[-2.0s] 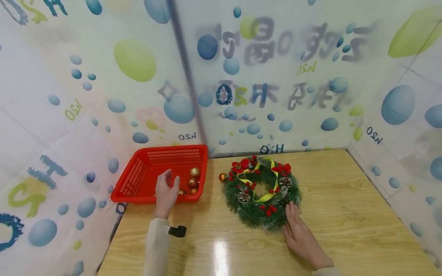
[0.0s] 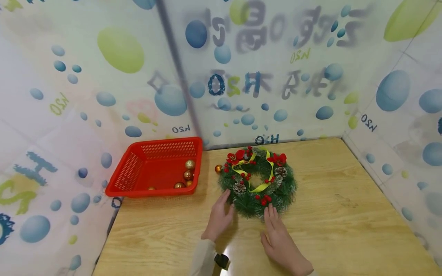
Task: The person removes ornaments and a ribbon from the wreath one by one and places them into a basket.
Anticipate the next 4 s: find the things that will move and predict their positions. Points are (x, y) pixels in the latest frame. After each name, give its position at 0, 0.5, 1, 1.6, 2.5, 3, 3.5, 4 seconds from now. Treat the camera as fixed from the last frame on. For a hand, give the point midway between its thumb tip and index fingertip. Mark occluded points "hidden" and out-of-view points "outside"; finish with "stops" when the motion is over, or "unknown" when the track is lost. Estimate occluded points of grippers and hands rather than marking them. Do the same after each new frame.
orange-gold ball ornament: (218, 169) (217, 175) (217, 184) (219, 193) stops
left hand: (228, 197) (232, 203) (240, 209) (249, 214) (217, 196) stops
right hand: (260, 220) (266, 217) (276, 210) (282, 203) (284, 201) (278, 208) (267, 214) (267, 217)

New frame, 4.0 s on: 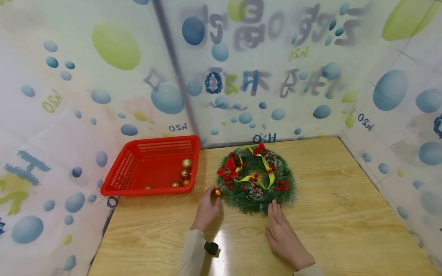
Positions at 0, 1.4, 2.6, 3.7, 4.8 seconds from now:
orange-gold ball ornament: (217, 192) (216, 185) (205, 170) (169, 165) (165, 176)
left hand: (214, 192) (216, 185) (203, 171) (166, 165) (150, 163)

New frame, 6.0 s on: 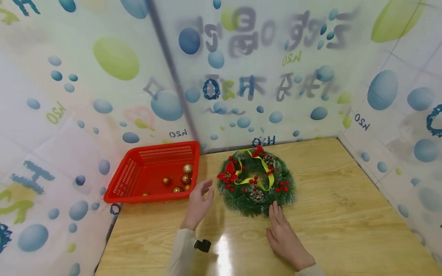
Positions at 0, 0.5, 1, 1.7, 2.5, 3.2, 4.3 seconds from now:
yellow ribbon: (255, 171) (255, 171) (255, 171) (255, 170) (244, 163) (248, 165) (249, 165)
left hand: (210, 185) (226, 189) (241, 180) (241, 175) (221, 156) (229, 161) (237, 162)

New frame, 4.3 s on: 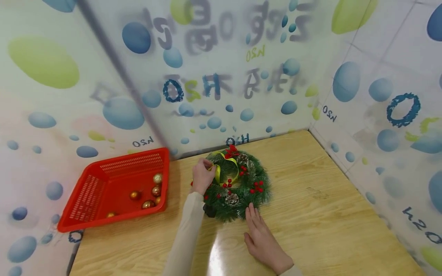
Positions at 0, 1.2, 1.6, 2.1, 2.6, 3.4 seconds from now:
yellow ribbon: (223, 168) (205, 163) (193, 162) (152, 170) (118, 183) (131, 193)
left hand: (210, 166) (184, 159) (169, 154) (129, 158) (102, 169) (112, 174)

